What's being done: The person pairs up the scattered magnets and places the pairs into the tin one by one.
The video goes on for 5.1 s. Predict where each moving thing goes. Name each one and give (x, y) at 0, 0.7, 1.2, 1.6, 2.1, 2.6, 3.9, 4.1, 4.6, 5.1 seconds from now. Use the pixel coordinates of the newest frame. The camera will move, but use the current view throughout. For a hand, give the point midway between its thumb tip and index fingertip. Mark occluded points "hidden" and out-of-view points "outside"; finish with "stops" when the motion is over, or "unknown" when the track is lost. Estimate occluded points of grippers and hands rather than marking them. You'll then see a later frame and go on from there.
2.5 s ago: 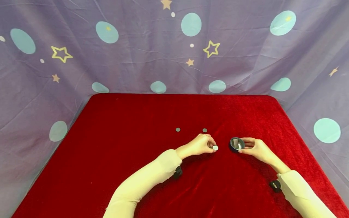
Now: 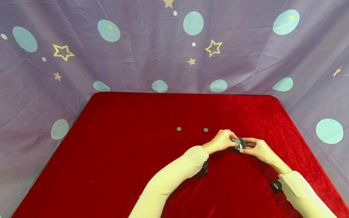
left hand: (234, 143) (235, 144) (229, 142) (217, 140) (202, 136) (191, 135) (176, 128) stops
right hand: (237, 145) (237, 145) (237, 145) (237, 144) (234, 141) (224, 135) (203, 129) stops

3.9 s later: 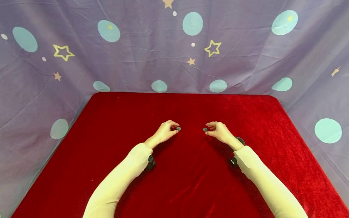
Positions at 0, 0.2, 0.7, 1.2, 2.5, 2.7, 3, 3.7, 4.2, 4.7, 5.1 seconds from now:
small round gray magnet: (178, 128) (178, 128) (178, 129) (178, 129) (180, 129) (182, 129) (185, 129) (189, 130) stops
small round gray magnet: (205, 130) (205, 130) (205, 129) (205, 129) (202, 130) (201, 130) (199, 131) (196, 131) stops
left hand: (175, 128) (175, 128) (175, 128) (176, 128) (178, 129) (180, 129) (182, 130) (186, 131) stops
right hand: (202, 129) (202, 129) (202, 129) (200, 129) (199, 131) (197, 131) (195, 131) (192, 131) stops

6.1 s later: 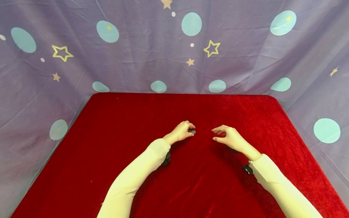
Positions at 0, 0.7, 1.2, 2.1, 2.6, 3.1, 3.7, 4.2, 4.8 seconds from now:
small round gray magnet: (190, 131) (191, 131) (191, 131) (191, 133) (193, 134) (198, 134) (209, 136) (214, 136) (222, 137)
small round gray magnet: (194, 131) (194, 132) (194, 132) (194, 133) (196, 134) (201, 135) (211, 136) (217, 136) (225, 138)
left hand: (191, 131) (191, 133) (191, 133) (190, 134) (192, 136) (197, 136) (208, 137) (213, 137) (221, 139)
right hand: (209, 135) (227, 140) (235, 142) (237, 144) stops

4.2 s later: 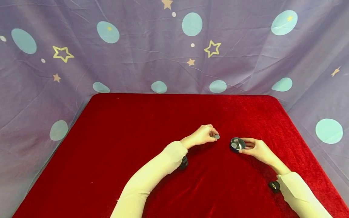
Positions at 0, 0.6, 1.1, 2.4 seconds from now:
small round gray magnet: (215, 136) (223, 138) (229, 139) (236, 140)
small round gray magnet: (218, 137) (226, 138) (232, 140) (239, 142)
left hand: (213, 138) (222, 139) (227, 141) (234, 143)

